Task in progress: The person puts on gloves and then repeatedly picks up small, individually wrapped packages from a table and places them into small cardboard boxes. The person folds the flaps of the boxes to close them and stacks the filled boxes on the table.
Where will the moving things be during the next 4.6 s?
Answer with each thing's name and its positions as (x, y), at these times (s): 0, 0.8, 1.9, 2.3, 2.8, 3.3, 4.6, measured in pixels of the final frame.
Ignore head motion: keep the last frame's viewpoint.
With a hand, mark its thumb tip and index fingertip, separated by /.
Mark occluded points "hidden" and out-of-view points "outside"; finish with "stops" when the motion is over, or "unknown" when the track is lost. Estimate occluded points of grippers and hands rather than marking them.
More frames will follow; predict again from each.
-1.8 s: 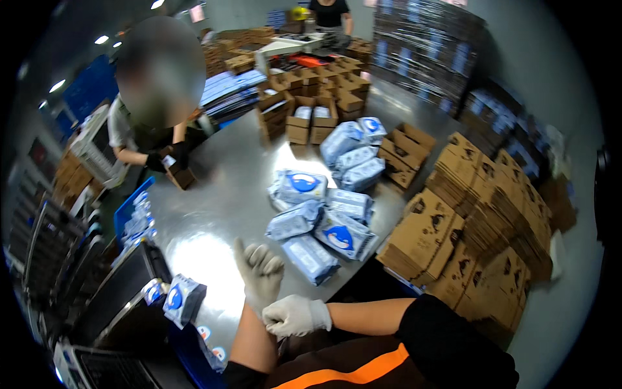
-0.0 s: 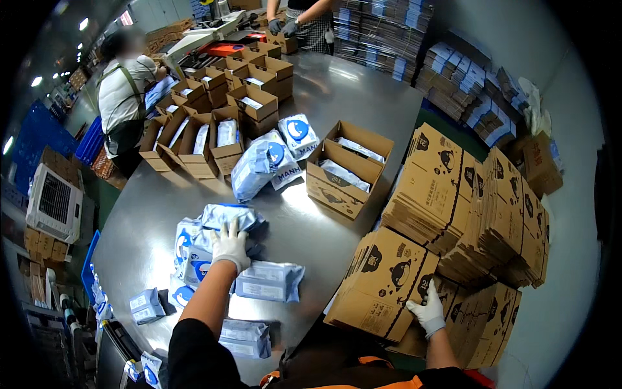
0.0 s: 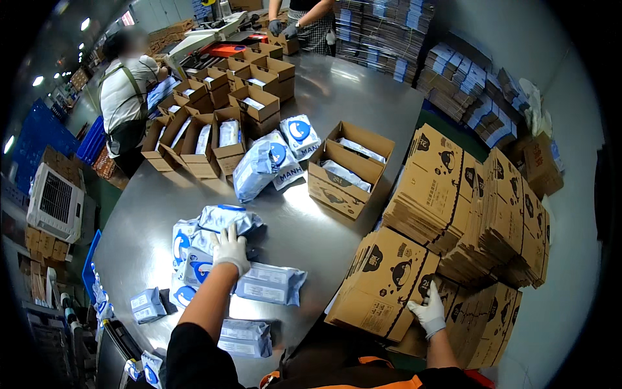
small brown printed cardboard box: (383, 282) (384, 286) (222, 388) outside (221, 380) (233, 387) (249, 345)
blue whale wipes pack: (270, 284) (219, 312) (219, 312) (219, 312) (219, 312) (219, 312) (249, 369)
blue whale wipes pack: (199, 267) (185, 269) stops
blue whale wipes pack: (185, 240) (163, 233) stops
blue whale wipes pack: (183, 294) (172, 303) stops
left hand: (257, 258)/(252, 234) (328, 316)/(321, 293) (219, 388)/(220, 384) (233, 382)/(226, 378) (198, 376)/(204, 360) (221, 369)/(208, 354) (224, 350)/(228, 343)
right hand: (408, 303)/(432, 282) (411, 302)/(424, 296) (240, 350)/(240, 323) (262, 380)/(247, 371) (235, 368)/(235, 362) outside/(264, 385) (260, 371)/(235, 349)

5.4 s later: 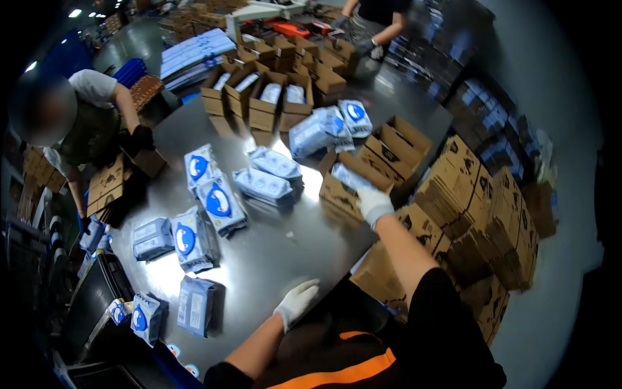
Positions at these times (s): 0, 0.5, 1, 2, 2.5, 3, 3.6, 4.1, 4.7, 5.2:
small brown printed cardboard box: (398, 255) (409, 251) (290, 297) (264, 298) (252, 283) (255, 291) (270, 294) (287, 284) (319, 248) (346, 206)
blue whale wipes pack: (351, 179) (361, 169) stops
blue whale wipes pack: (261, 186) (261, 186) (261, 186) (261, 186) (261, 186) (261, 186) (282, 247) (282, 289) (316, 255) (349, 203)
left hand: (317, 286)/(319, 279) (383, 267)/(367, 246) (257, 306)/(254, 293) (244, 285)/(222, 278) (210, 297)/(235, 282) (211, 285)/(207, 276) (231, 280)/(231, 272) (256, 273)/(257, 263) (276, 260)/(273, 250) (386, 273)/(369, 256)
right hand: (360, 203)/(360, 193) (417, 285)/(430, 283) (327, 285)/(319, 272) (284, 263)/(279, 269) (264, 291)/(272, 284) (260, 324)/(266, 321) (296, 257)/(293, 231) (300, 304)/(295, 269) (332, 274)/(328, 269) (421, 275)/(428, 279)

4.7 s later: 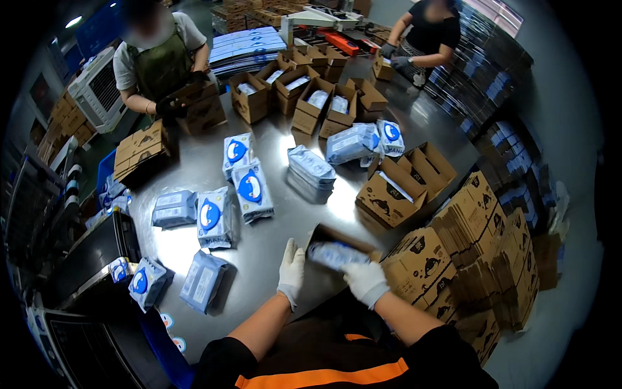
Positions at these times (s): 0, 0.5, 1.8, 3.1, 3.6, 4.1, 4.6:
small brown printed cardboard box: (340, 251) (376, 216) stops
small brown printed cardboard box: (420, 267) (415, 274) (288, 275) (265, 290) (264, 289) (271, 293) (286, 286)
blue whale wipes pack: (337, 256) (380, 214) stops
blue whale wipes pack: (253, 191) (253, 191) (253, 191) (241, 193) (311, 234) (267, 255) (273, 286)
left hand: (300, 250)/(298, 242) (396, 289)/(383, 270) (275, 274)/(265, 282) (230, 273)/(231, 268) (230, 272)/(230, 267) (236, 277)/(235, 271) (263, 272)/(264, 265)
right hand: (348, 277)/(345, 272) (425, 300)/(430, 306) (303, 291)/(297, 271) (232, 215)/(243, 186) (304, 227)/(314, 215) (278, 270)/(273, 237) (284, 303)/(286, 263)

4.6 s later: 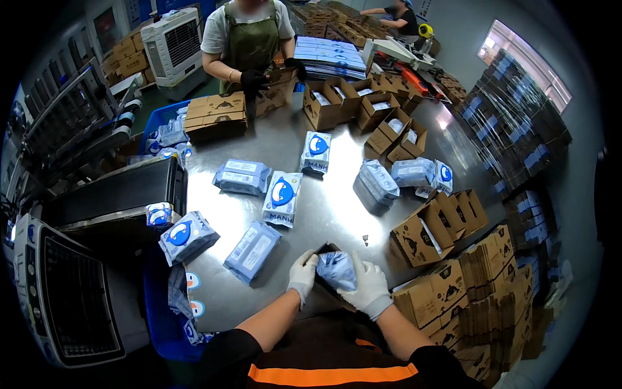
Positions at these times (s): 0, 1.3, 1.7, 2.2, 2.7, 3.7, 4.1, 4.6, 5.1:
small brown printed cardboard box: (335, 276) (402, 250) stops
small brown printed cardboard box: (432, 297) (467, 281) (341, 284) (325, 272) (318, 277) (313, 250) (309, 264) (325, 268) (326, 268)
blue whale wipes pack: (336, 269) (409, 246) stops
blue whale wipes pack: (377, 184) (377, 184) (377, 184) (377, 184) (377, 184) (377, 184) (367, 186) (340, 208) (321, 265)
left hand: (317, 258)/(316, 253) (423, 311)/(418, 291) (320, 261)/(318, 257) (297, 252)/(296, 252) (313, 253)/(296, 248) (269, 242)/(292, 245) (285, 238)/(281, 237) (299, 235)/(297, 233) (316, 247)/(308, 241)
right hand: (340, 288)/(355, 251) (474, 321)/(481, 316) (371, 284)/(379, 278) (358, 274)/(375, 247) (350, 275)/(346, 272) (308, 279)/(314, 278) (357, 187)/(368, 170) (352, 223)/(348, 205) (324, 286)/(328, 275)

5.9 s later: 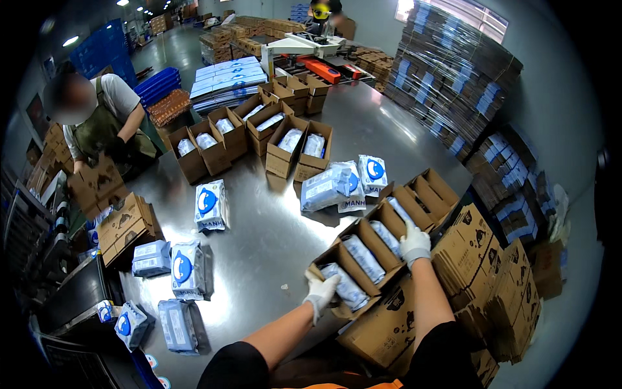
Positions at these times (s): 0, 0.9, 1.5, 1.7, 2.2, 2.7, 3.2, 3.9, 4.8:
small brown printed cardboard box: (400, 216) (413, 209) (413, 209) (413, 209) (413, 209) (413, 209) (413, 209) hidden hidden
small brown printed cardboard box: (342, 285) hidden hidden hidden hidden (367, 262) stops
small brown printed cardboard box: (381, 326) hidden hidden hidden hidden (379, 329) (396, 319) (400, 338) (198, 361)
blue whale wipes pack: (345, 286) hidden hidden hidden hidden (372, 264) (372, 264) hidden hidden
blue whale wipes pack: (211, 204) (211, 204) (211, 204) (211, 204) (217, 248) (219, 266) stops
blue whale wipes pack: (187, 269) (187, 269) (177, 270) stops
blue whale wipes pack: (178, 326) (178, 326) (178, 326) (171, 327) (179, 316) (164, 314) stops
blue whale wipes pack: (326, 189) (333, 205) (205, 302) (193, 314) stops
blue whale wipes pack: (350, 190) (356, 196) (237, 302) (232, 320) stops
blue whale wipes pack: (373, 174) (366, 176) (255, 276) (268, 299) stops
left hand: (336, 275)/(307, 268) (269, 281)/(252, 267) (216, 308)/(190, 298) (189, 335)/(159, 320) (195, 341)/(167, 321) (192, 346)/(180, 328) (329, 346)/(334, 327) (351, 366)/(342, 342) (163, 386)/(167, 384)
right hand: (404, 237)/(408, 221) (364, 190)/(374, 171) (258, 283)/(270, 260) (221, 234)/(234, 204) (229, 265)/(221, 240) (362, 358)/(384, 342) (394, 354)/(419, 351) (387, 370)/(403, 350) (185, 332)/(185, 307)

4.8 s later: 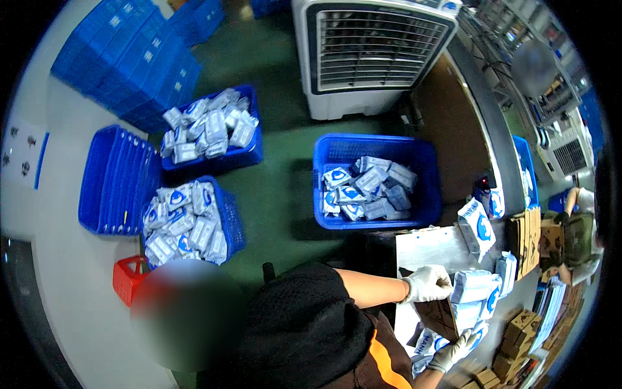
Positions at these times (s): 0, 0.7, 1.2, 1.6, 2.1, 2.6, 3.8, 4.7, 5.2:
small brown printed cardboard box: (439, 316) (429, 299) (436, 292) (425, 285) (417, 296) (408, 305) (420, 319) (417, 340) (425, 330)
blue whale wipes pack: (476, 228) (476, 228) (476, 228) (476, 228) (457, 226) (461, 302) (431, 311) (418, 339) (423, 327)
left hand: (449, 289)/(445, 287) (453, 290)/(453, 264) (427, 256)/(430, 268) (441, 259)/(442, 254) (440, 268)/(441, 264) (438, 267)/(436, 268) (437, 289)/(444, 284) (450, 316)/(451, 313) (427, 320)/(421, 306)
right hand: (469, 332)/(478, 329) (442, 324)/(440, 313) (428, 303)/(429, 309) (423, 291)/(420, 284) (447, 247)/(472, 228) (452, 328)/(472, 300) (426, 322)/(431, 310) (445, 321)/(444, 317) (404, 345)/(413, 336)

